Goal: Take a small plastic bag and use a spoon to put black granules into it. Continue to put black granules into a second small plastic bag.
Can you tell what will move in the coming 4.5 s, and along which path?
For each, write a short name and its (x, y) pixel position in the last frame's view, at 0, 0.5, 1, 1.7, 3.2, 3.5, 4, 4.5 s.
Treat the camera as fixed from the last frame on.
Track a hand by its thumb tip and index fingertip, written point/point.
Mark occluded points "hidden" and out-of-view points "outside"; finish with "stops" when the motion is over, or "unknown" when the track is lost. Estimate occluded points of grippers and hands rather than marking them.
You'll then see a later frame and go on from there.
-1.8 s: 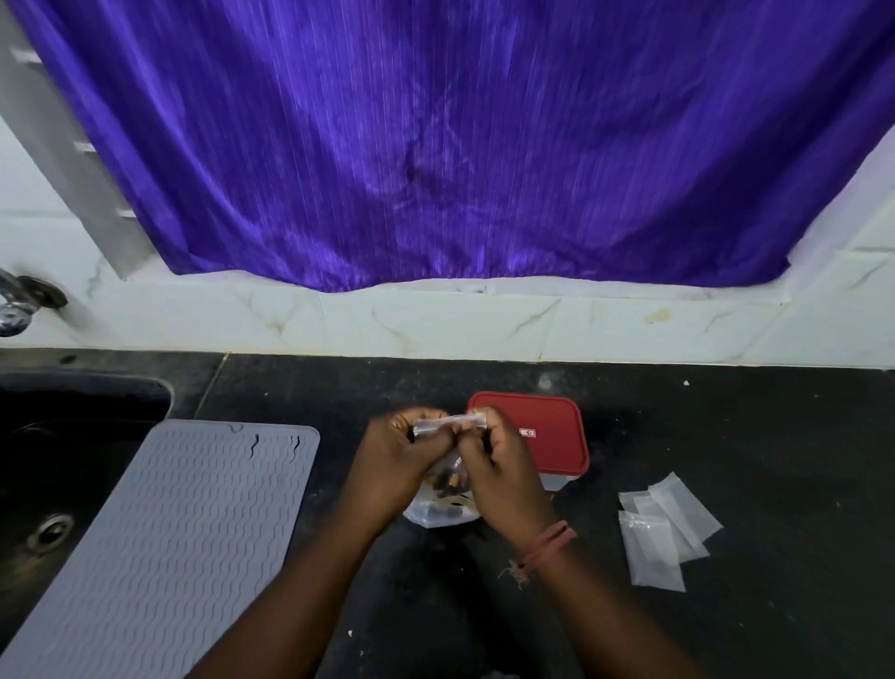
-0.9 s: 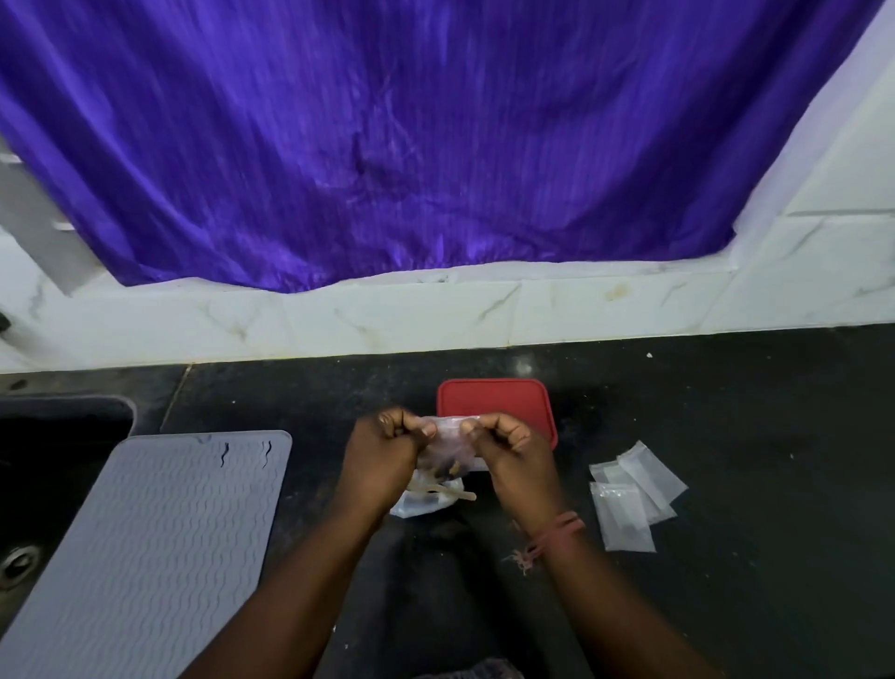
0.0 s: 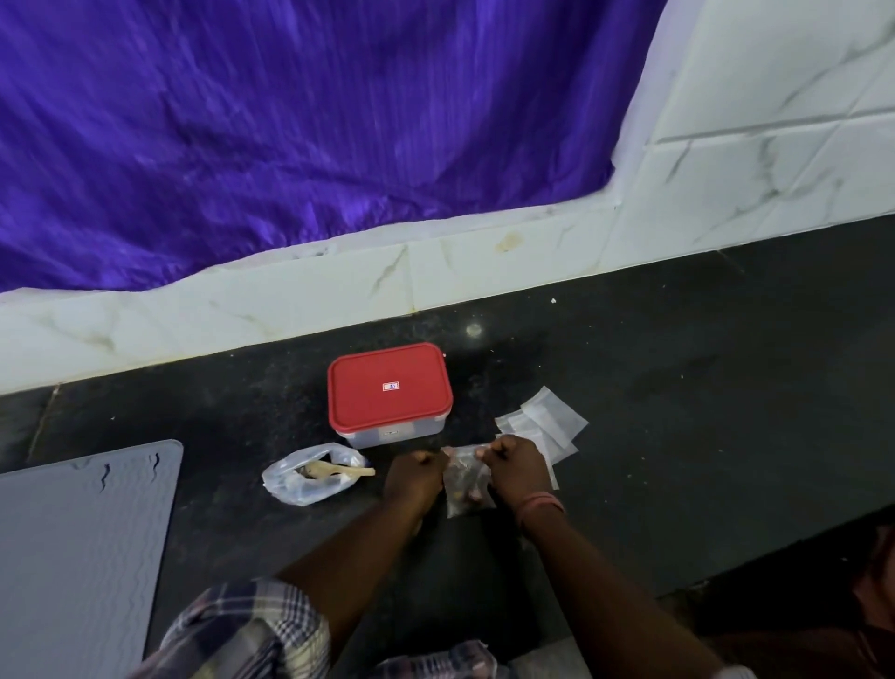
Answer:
small clear zip bag: (467, 480) (463, 457) (463, 474) (479, 469) (455, 474) stops
small clear zip bag: (540, 458) (540, 458) (540, 458) hidden (323, 489) (304, 484) (276, 478) (273, 490)
small wooden spoon: (337, 469) (337, 469) (337, 469) (337, 469) (337, 469) (331, 469) (330, 466) (359, 467)
left hand: (448, 453)/(450, 465) (464, 482)/(466, 465) (459, 475)/(455, 463) (470, 487)/(458, 451) (294, 482)/(308, 475) (249, 501)/(263, 517) (302, 457)/(282, 489) (291, 479)/(282, 488)
right hand: (482, 454)/(485, 464) (468, 471)/(464, 458) (465, 468)/(466, 456) (523, 442)/(526, 450) (318, 486)/(314, 486) (323, 470)/(332, 476) (324, 463)/(325, 457) (355, 472)/(360, 484)

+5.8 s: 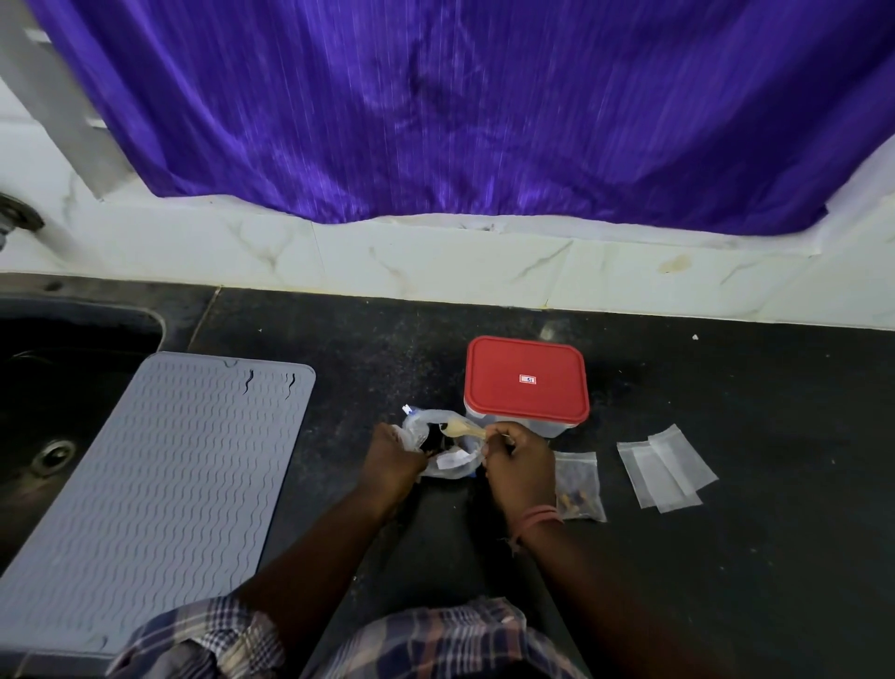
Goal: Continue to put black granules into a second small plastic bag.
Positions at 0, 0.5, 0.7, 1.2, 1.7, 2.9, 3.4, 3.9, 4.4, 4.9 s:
small clear zip bag: (403, 438) (400, 432) (405, 430) (403, 429) (401, 457) (418, 470) (415, 468) (427, 467) (427, 458) (411, 441)
small wooden spoon: (468, 430) (455, 442) (459, 448) (463, 447) (459, 445) (424, 453) (466, 436) (456, 448) (472, 438) (443, 430)
left hand: (432, 466)/(413, 447) (419, 454)/(411, 445) (424, 448)/(411, 440) (431, 447)/(420, 436) (383, 436)/(409, 452) (402, 455)/(414, 443) (397, 452)/(408, 442) (414, 476)/(432, 472) (413, 453)/(421, 448) (398, 423)/(404, 415)
right hand: (492, 436)/(482, 433) (477, 456)/(464, 456) (485, 462)/(471, 463) (486, 468)/(473, 472) (498, 464)/(480, 461) (438, 482)/(424, 474) (493, 449)/(482, 440) (473, 455)/(466, 461) (506, 464)/(494, 453) (476, 442)/(466, 441)

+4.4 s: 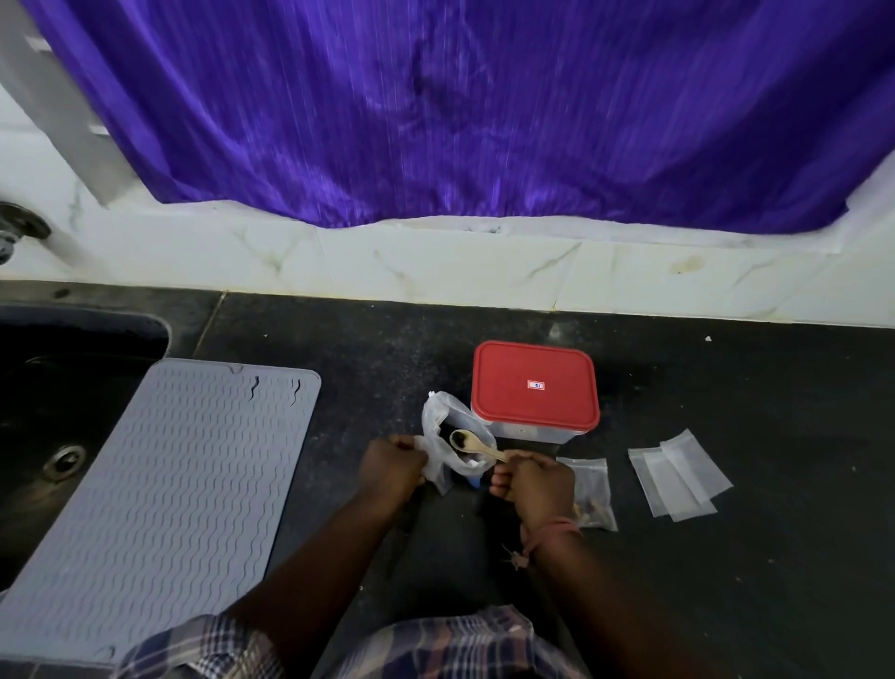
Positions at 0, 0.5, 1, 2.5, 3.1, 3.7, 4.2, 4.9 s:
small clear zip bag: (434, 468) (417, 451) (419, 452) (433, 470) (430, 475) (433, 481) (415, 461) (409, 462)
small wooden spoon: (480, 447) (446, 450) (442, 460) (459, 441) (447, 441) (463, 449) (463, 436) (422, 456)
white plastic bag of black granules: (459, 434) (459, 434) (459, 434) (444, 436) (437, 438) (449, 442) (445, 450) (445, 450)
left hand: (420, 462)/(428, 456) (404, 432)/(411, 424) (407, 441)/(414, 429) (416, 462)/(425, 431) (415, 467)/(422, 448) (414, 465)/(424, 452) (408, 447)/(397, 427) (400, 438)/(387, 424)
right hand: (515, 473)/(502, 463) (484, 452)/(474, 451) (474, 448)/(462, 450) (478, 454)/(463, 450) (468, 457)/(457, 459) (491, 459)/(473, 455) (498, 445)/(488, 449) (451, 480)/(433, 456)

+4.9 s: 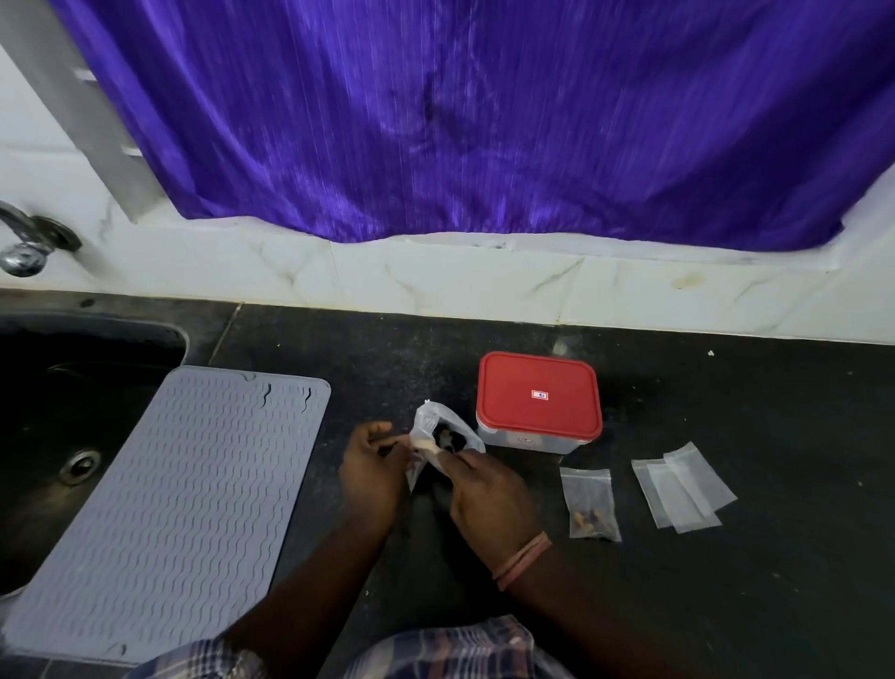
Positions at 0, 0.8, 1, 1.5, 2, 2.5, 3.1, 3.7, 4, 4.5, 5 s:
small clear zip bag: (415, 466) (416, 474) (422, 470) (437, 430) (456, 412) (457, 399) (461, 403) (456, 402) (464, 399) (480, 427) (547, 504)
small wooden spoon: (429, 448) (455, 447) (471, 454) stops
left hand: (407, 443)/(394, 429) (412, 448)/(405, 438) (412, 450)/(415, 438) (443, 428)/(445, 407) (448, 387)/(448, 379) (461, 386)/(463, 399) (440, 377)/(449, 381) (432, 378)/(440, 379) (431, 381)/(447, 386) (480, 405)/(485, 409) (552, 482)/(553, 488)
right hand: (456, 484)/(439, 460) (465, 456)/(465, 467) (458, 455)/(443, 421) (466, 407)/(463, 401) (481, 385)/(475, 363) (467, 394)/(472, 379) (490, 376)/(483, 380) (491, 382)/(488, 384) (498, 380)/(491, 381) (502, 402)/(494, 400) (575, 482)/(563, 485)

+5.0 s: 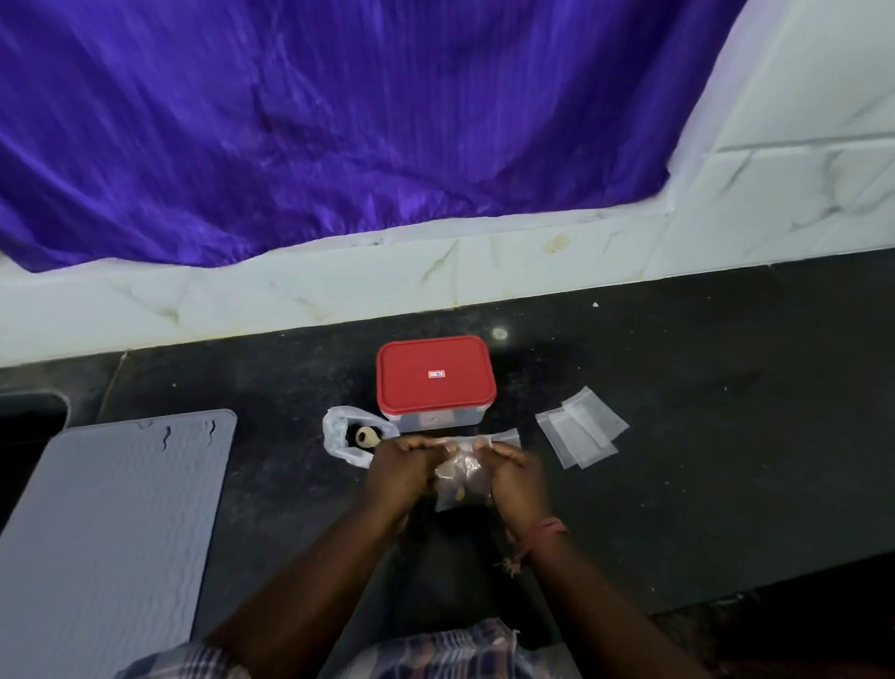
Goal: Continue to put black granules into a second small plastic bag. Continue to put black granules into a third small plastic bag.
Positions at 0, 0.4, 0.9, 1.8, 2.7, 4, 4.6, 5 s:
small clear zip bag: (463, 473) (505, 459) (501, 457) (521, 461) stops
small clear zip bag: (596, 416) (596, 416) (596, 416) (593, 394) (407, 415) (320, 485) (357, 500) (351, 493)
left hand: (452, 450)/(454, 454) (487, 440)/(497, 439) (491, 442)/(484, 425) (544, 422)/(550, 423) (394, 420)/(398, 435) (294, 442)/(305, 449) (376, 444)/(359, 461) (352, 452)/(350, 453)
right hand: (475, 445)/(465, 450) (529, 447)/(523, 451) (541, 428)/(551, 433) (600, 419)/(594, 427) (388, 447)/(395, 444) (386, 444)/(405, 437) (392, 470)/(388, 461) (391, 449)/(395, 457)

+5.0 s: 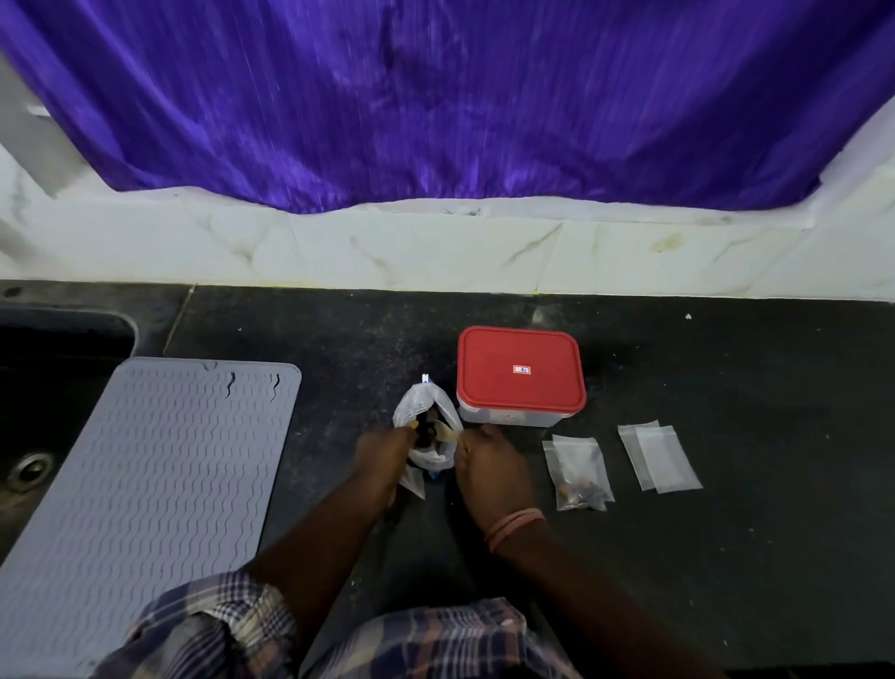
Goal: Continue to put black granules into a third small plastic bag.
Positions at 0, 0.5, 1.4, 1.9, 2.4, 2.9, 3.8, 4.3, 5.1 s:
small clear zip bag: (413, 480) (413, 481) (397, 469) (393, 446) (403, 453) (399, 451) (403, 464) (397, 438) (399, 432)
small wooden spoon: (446, 434) (450, 436) (446, 433) (428, 421) (413, 428) (455, 412) (438, 423) (441, 414) (407, 424)
left hand: (417, 438)/(414, 438) (419, 433)/(421, 439) (373, 428)/(376, 435) (375, 418)/(387, 429) (390, 429)/(412, 426) (379, 428)/(396, 425) (396, 443)/(399, 413) (381, 424)/(378, 419) (401, 435)/(409, 427)
right hand: (463, 444)/(463, 451) (474, 444)/(462, 444) (476, 439)/(464, 439) (463, 421)/(453, 436) (420, 467)/(419, 455) (486, 420)/(476, 423) (461, 423)/(452, 432) (476, 416)/(467, 425) (425, 442)/(424, 444)

